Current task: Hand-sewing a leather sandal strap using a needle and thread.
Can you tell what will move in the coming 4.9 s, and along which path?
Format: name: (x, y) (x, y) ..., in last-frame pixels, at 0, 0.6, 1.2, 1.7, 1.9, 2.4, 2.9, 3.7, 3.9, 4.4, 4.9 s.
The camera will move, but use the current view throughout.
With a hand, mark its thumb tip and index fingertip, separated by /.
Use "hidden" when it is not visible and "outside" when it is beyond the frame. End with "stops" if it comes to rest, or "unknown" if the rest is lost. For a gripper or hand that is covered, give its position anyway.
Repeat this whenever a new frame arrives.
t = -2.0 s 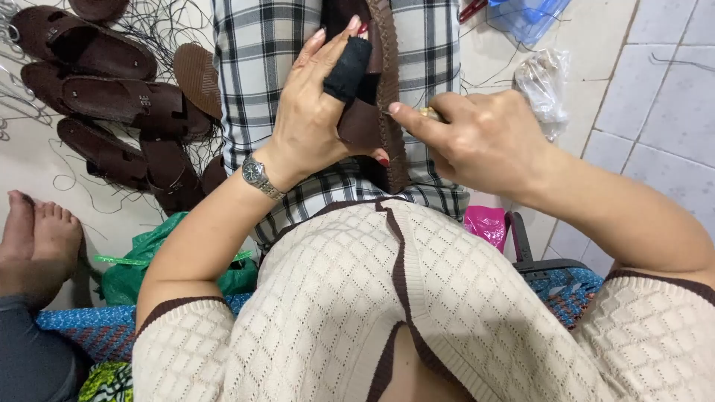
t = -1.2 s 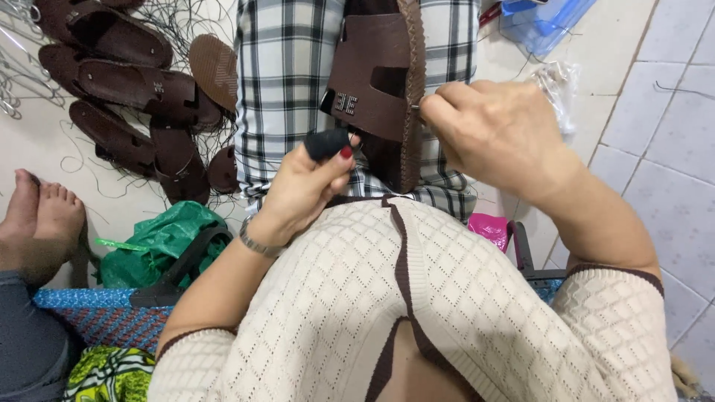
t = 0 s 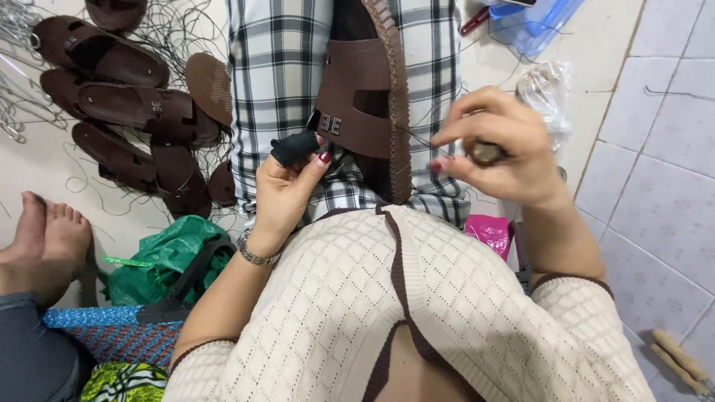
brown leather sandal: (369, 95) (369, 95) (369, 95) (369, 95) (369, 95) (369, 95) (369, 95) (365, 83) (371, 81) (387, 91) (365, 83)
wooden-handled sewing awl: (483, 151) (450, 125) (476, 141) (473, 135) (472, 133) (470, 127) (460, 125) (416, 157) (438, 154) (462, 159) (457, 145)
black sewing thread: (418, 136) (419, 117) (425, 118) (385, 139) (369, 147) (331, 168) (330, 167) (328, 165) (328, 165) (357, 147) hidden
left hand: (324, 161)/(319, 140) (311, 159)/(304, 139) (296, 167)/(290, 146) (177, 173)/(162, 163) (277, 162)/(267, 159) (320, 186)/(319, 153) (311, 216)/(317, 227) (274, 201)/(271, 196) (309, 178)/(274, 111) (392, 207)/(354, 153) (204, 133)/(183, 152)
right hand: (440, 164)/(437, 144) (441, 114)/(435, 101) (454, 140)/(440, 128) unknown

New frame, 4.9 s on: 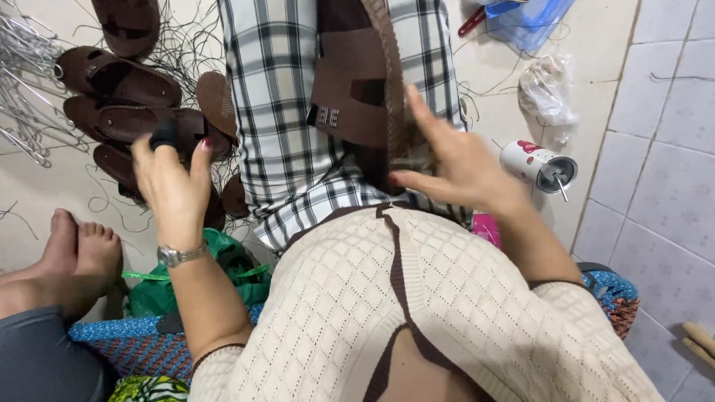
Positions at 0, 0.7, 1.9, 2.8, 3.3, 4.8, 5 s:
wooden-handled sewing awl: (455, 131) (447, 112) (442, 128) (492, 117) hidden hidden hidden
black sewing thread: hidden hidden hidden (418, 132) (419, 158) hidden hidden
left hand: (212, 139)/(193, 158) (401, 152)/(344, 50) (314, 190)/(320, 171) (292, 155)/(288, 142) (292, 149)/(283, 132) (156, 169)/(146, 164) (195, 162)/(181, 155)
right hand: (394, 169)/(416, 84) (453, 126)/(401, 101) (362, 21)/(377, 24) (490, 136)/(467, 134) (455, 164)/(451, 163) (591, 87)/(578, 85) (710, 88)/(697, 75)

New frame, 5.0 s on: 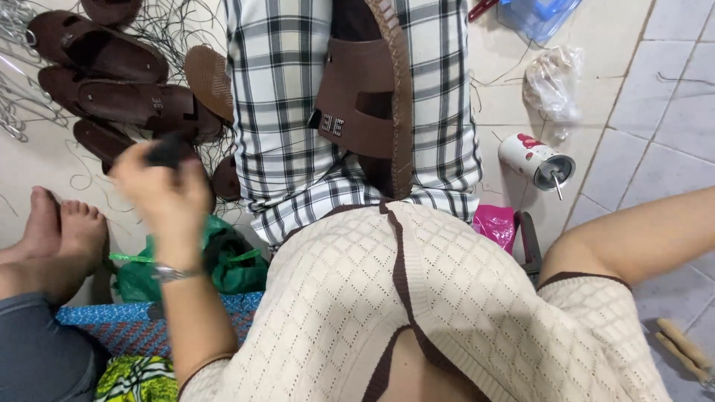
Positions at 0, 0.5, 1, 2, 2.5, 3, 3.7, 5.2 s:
brown leather sandal: (366, 93) (366, 93) (366, 93) (366, 93) (374, 90) (375, 86) (369, 71) (365, 94)
wooden-handled sewing awl: hidden (470, 145) (488, 127) (518, 77) (448, 121) (440, 128) (425, 118) hidden
left hand: (186, 161)/(172, 155) (307, 198)/(321, 181) (328, 185)/(324, 189) (210, 158)/(203, 189) (386, 181)/(353, 60) (408, 164)/(364, 61) (399, 164)/(359, 54) (312, 161)/(307, 144)
right hand: (712, 103)/(701, 88) (421, 153)/(421, 149) (457, 132)/(453, 142) (480, 72)/(496, 35) (441, 132)/(404, 113) (453, 138)/(400, 118) (428, 121)/(397, 115) (534, 175)/(505, 135)

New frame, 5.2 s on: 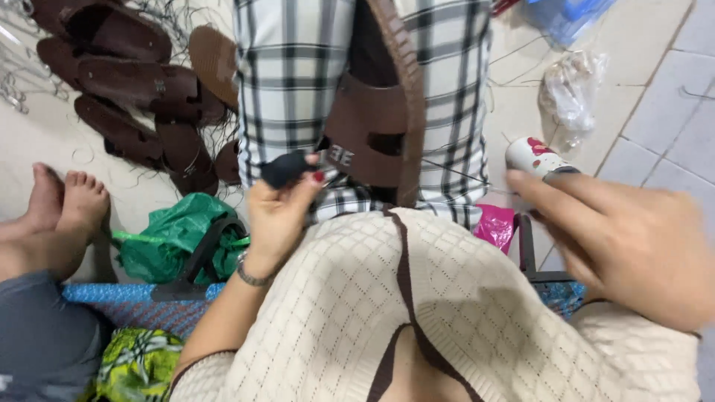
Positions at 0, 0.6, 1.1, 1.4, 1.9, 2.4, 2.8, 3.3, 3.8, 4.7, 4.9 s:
wooden-handled sewing awl: hidden (501, 205) (475, 163) (471, 163) (465, 161) (459, 160) (420, 218) (571, 197) (673, 182) (394, 191) (391, 195)
black sewing thread: (452, 170) (441, 198) (433, 158) (515, 87) (437, 132) (327, 195) hidden hidden hidden hidden hidden
left hand: (318, 177)/(314, 159) (317, 176)/(310, 150) (298, 180)/(297, 164) (171, 170)/(152, 175) (344, 228)/(335, 222) (337, 226)/(319, 240) (198, 162)/(188, 165) (310, 186)/(301, 161) (93, 120)/(131, 127) (353, 144)/(368, 124) (350, 149)/(364, 124)
right hand: (541, 221)/(516, 179) (484, 224)/(467, 225) (485, 123)/(449, 123) unknown

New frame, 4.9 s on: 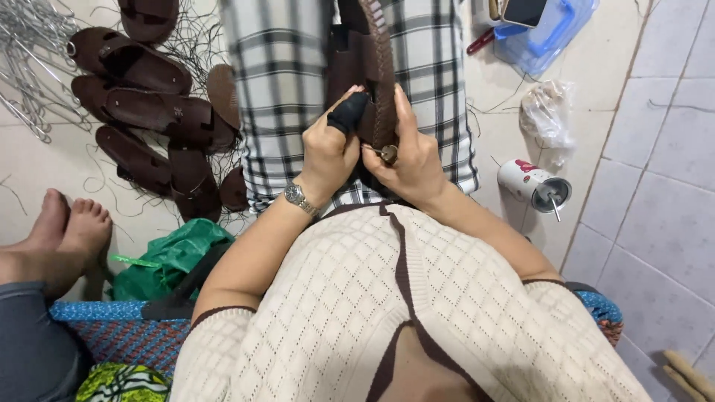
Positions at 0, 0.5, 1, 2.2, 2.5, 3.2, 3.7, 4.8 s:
wooden-handled sewing awl: (387, 153) (399, 125) (412, 92) (449, 104) (442, 114) (429, 100) (423, 101) (414, 116)
left hand: (349, 124)/(361, 93) (372, 172)/(348, 59) (408, 152)/(367, 58) (366, 118)/(378, 114) (354, 118)/(373, 106) (342, 127)/(368, 102) (354, 129)/(358, 108) (363, 102)/(369, 81)
right hand: (368, 145)/(396, 87) (425, 127)/(410, 87) (392, 95)/(408, 41) (444, 109)/(408, 91) (452, 121)/(405, 92) (426, 108)/(409, 100) (415, 96)/(414, 89) (410, 114)/(411, 110)

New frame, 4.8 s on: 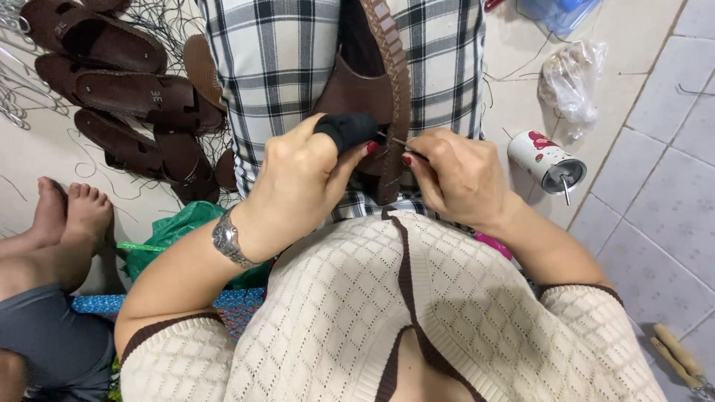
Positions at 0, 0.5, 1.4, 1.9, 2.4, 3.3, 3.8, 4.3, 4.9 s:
brown leather sandal: (369, 98) (378, 100) (365, 107) (365, 117) (365, 117) (365, 117) (365, 117) (379, 112) (377, 109)
wooden-handled sewing awl: (422, 154) (460, 148) (521, 137) hidden hidden (452, 206) (457, 138) (457, 145) (451, 132)
black sewing thread: (382, 134) (428, 155) (448, 136) (383, 158) (387, 159) (392, 162) (277, 130) hidden hidden
left hand: (364, 147)/(369, 125) (376, 157)/(356, 156) (381, 148)/(376, 142) (346, 197)/(341, 182) (192, 107)/(133, 74) (349, 134)/(376, 140) (31, 130)/(33, 158) (381, 180)/(378, 66) (389, 174)/(379, 64)
right hand: (417, 150)/(418, 148) (505, 192)/(452, 149) (475, 145)/(473, 131) (409, 183)/(393, 166) (688, 94)/(697, 68) (409, 201)/(403, 202) (446, 144)/(419, 127) (471, 157)/(415, 123) (461, 142)/(417, 126)

